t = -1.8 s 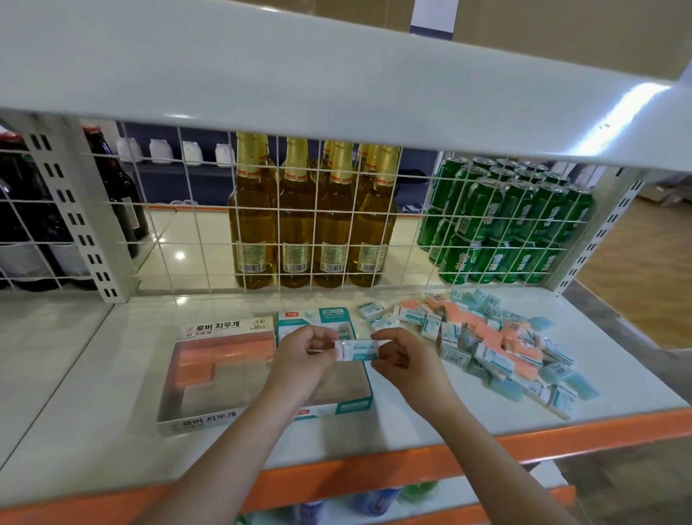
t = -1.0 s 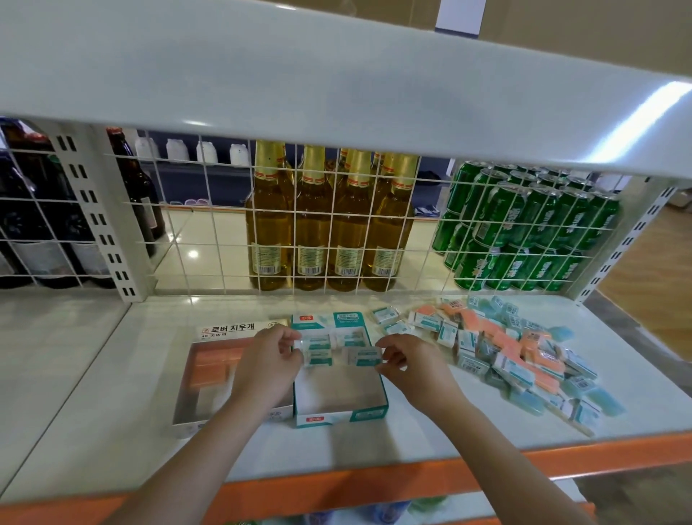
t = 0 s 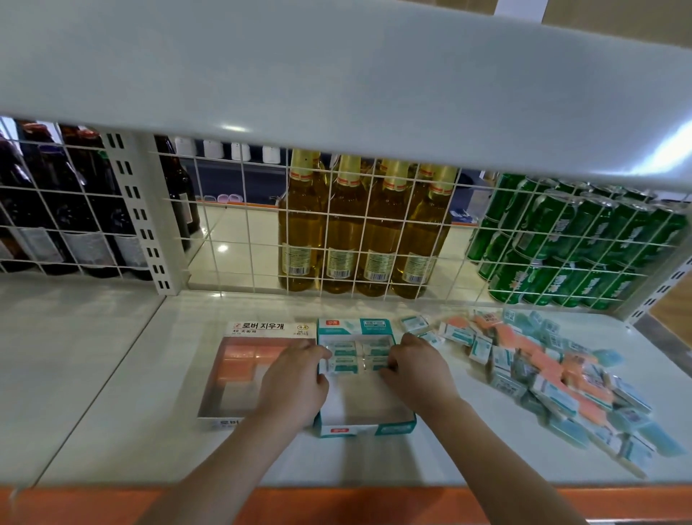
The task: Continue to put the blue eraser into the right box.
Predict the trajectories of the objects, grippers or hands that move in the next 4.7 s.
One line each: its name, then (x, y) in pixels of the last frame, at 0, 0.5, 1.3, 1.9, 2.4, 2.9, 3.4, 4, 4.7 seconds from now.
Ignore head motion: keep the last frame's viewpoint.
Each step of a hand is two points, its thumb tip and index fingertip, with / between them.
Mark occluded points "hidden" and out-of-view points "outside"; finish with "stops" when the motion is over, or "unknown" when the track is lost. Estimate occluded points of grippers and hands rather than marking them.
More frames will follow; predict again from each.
blue eraser in white and teal sleeve: (555, 396) (555, 396) (558, 398) (543, 381) (496, 373) (484, 383) (467, 381) (467, 390) (417, 375)
left hand: (322, 362)/(332, 340) (337, 351)/(340, 327) (467, 392)/(469, 393) (466, 392)/(469, 385) (455, 365)/(456, 349) (461, 377)/(469, 368) (442, 368)/(447, 362) (442, 380)/(452, 379) (347, 365)/(353, 344)
right hand: (382, 353)/(384, 352) (405, 349)/(403, 343) (558, 405)/(569, 377) (546, 392)/(549, 373) (500, 383)/(502, 357) (498, 371)/(496, 382) (478, 390)/(481, 368) (484, 401)/(480, 373) (431, 382)/(426, 360)

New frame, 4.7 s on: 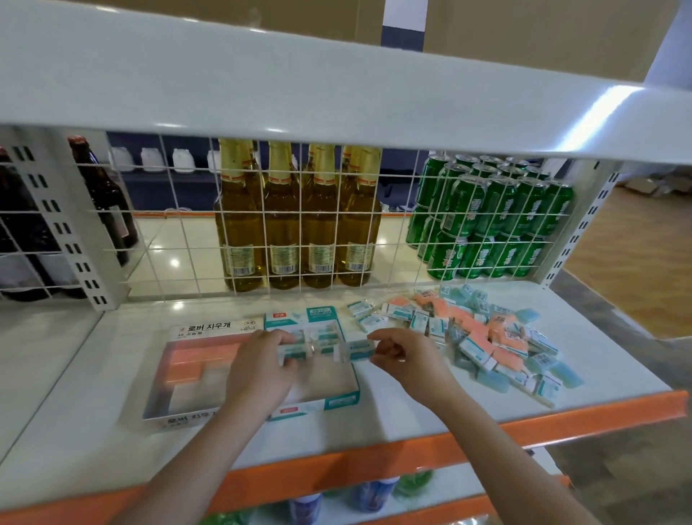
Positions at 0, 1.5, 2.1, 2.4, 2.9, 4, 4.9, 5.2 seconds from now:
blue eraser in white and teal sleeve: (356, 350) (288, 367) (292, 368) stops
blue eraser in white and teal sleeve: (477, 353) (477, 353) (477, 353) (471, 353) (472, 354) (409, 345) (404, 342) (403, 342)
left hand: (292, 351)/(296, 331) (276, 359)/(277, 339) (340, 355)/(345, 342) (378, 363)/(384, 352) (396, 374)/(405, 367) (391, 345)/(397, 319) (388, 346)/(397, 330) (386, 346)/(393, 329)
right hand: (370, 354)/(364, 335) (301, 358)/(305, 363) (420, 346)/(409, 337) (473, 363)/(466, 347) (485, 365)/(484, 348) (420, 358)/(421, 343) (419, 356)/(418, 333) (419, 354)/(418, 331)

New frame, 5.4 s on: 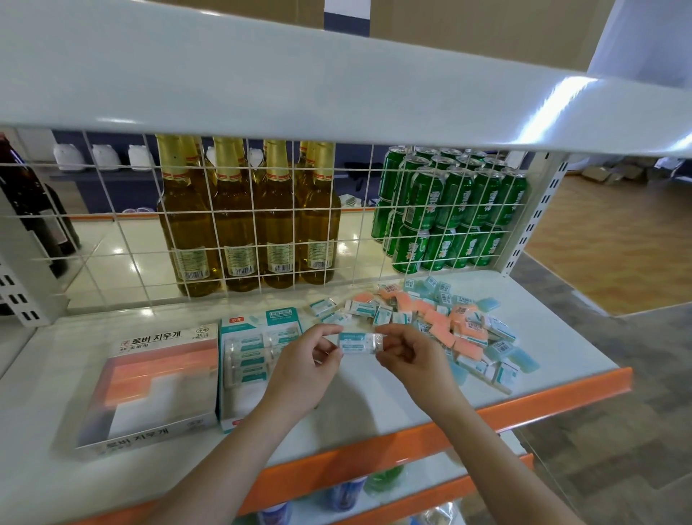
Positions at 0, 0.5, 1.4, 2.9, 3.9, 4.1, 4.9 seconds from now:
blue eraser in white and teal sleeve: (358, 343) (353, 356) (355, 347) (351, 342) (328, 351) (306, 347) (287, 363)
left hand: (342, 346)/(348, 326) (337, 342)/(341, 326) (335, 343)/(343, 332) (330, 347)/(336, 331) (279, 340)/(286, 330) (251, 350)/(255, 331) (270, 367)/(273, 360)
right hand: (379, 353)/(375, 332) (364, 360)/(368, 355) (372, 356)/(355, 323) (365, 350)/(363, 324) (342, 353)/(337, 338) (318, 350)/(313, 333) (297, 350)/(293, 335)

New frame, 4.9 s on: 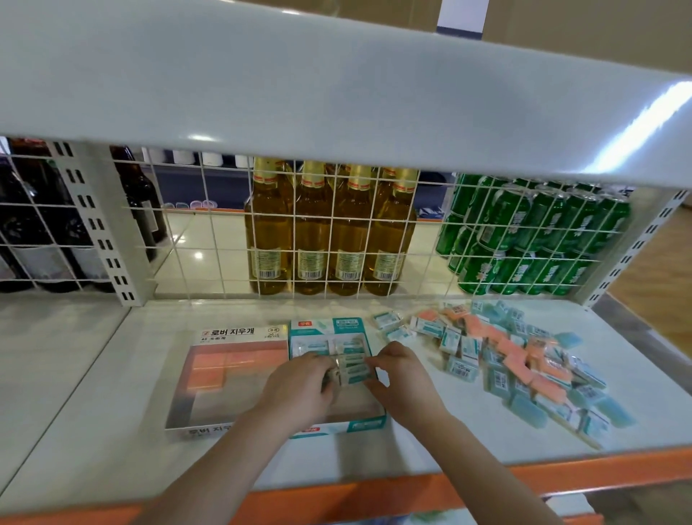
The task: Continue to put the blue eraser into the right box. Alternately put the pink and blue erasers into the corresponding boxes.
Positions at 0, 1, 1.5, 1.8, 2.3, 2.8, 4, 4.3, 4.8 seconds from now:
plain translucent blue eraser: (528, 410) (528, 410) (528, 410) (511, 397) (502, 413) (492, 407) (428, 386) (422, 382) (407, 371)
left hand: (338, 377)/(340, 370) (338, 375)/(342, 372) (384, 368)/(393, 358) (419, 376)/(427, 371) (425, 384)/(434, 383) (397, 376)/(403, 362) (411, 382)/(417, 373) (404, 382)/(408, 372) (376, 369)/(383, 358)
right hand: (365, 364)/(361, 347) (369, 362)/(367, 360) (445, 373)/(438, 364) (503, 392)/(500, 371) (500, 406)/(499, 393) (482, 402)/(484, 391) (430, 397)/(438, 370) (436, 393)/(440, 370) (425, 384)/(415, 358)

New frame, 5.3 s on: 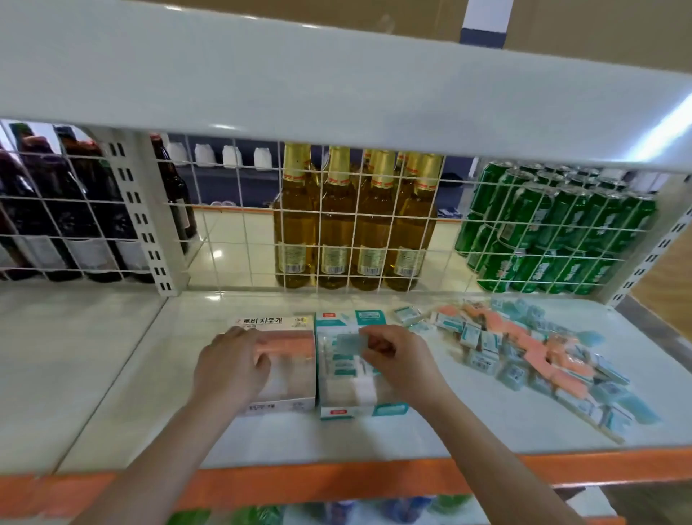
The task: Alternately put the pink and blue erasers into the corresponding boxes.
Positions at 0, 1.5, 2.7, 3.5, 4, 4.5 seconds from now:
plain translucent blue eraser: (350, 343) (292, 363) (296, 376) stops
left hand: (265, 344)/(266, 330) (254, 353)/(255, 344) (256, 352)/(255, 349) (251, 349)/(254, 355) (242, 355)/(255, 353) (241, 351)/(253, 350)
right hand: (363, 346)/(358, 323) (292, 354)/(291, 339) (300, 346)/(298, 334) (303, 348)/(298, 343) (299, 346)/(299, 343) (297, 347)/(294, 342)

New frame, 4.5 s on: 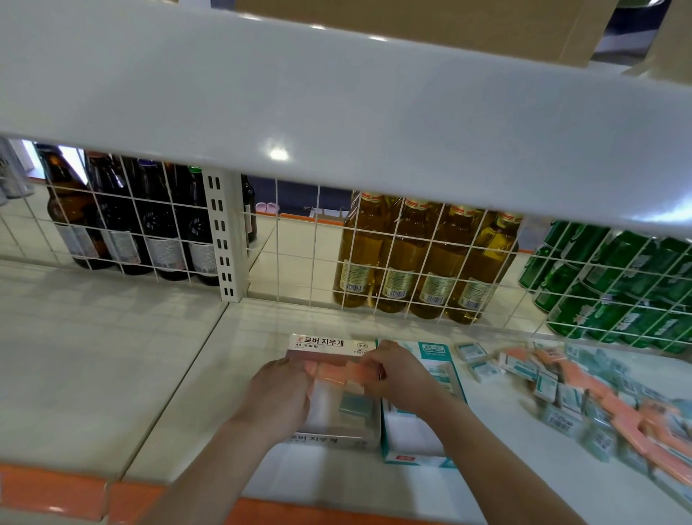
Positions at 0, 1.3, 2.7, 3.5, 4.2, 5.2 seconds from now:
plain translucent blue eraser: (355, 404) hidden (359, 371) stops
pink eraser: (360, 372) (327, 377) (333, 378) stops
left hand: (305, 373)/(314, 372) (282, 373)/(303, 354) (323, 381)/(323, 373) (334, 377)/(336, 367) (331, 377)/(332, 370) (327, 380)/(331, 372)
right hand: (360, 376)/(356, 369) (330, 377)/(333, 372) (357, 374)/(358, 351) (354, 369)/(353, 348) (355, 366)/(354, 353) (363, 366)/(353, 347)

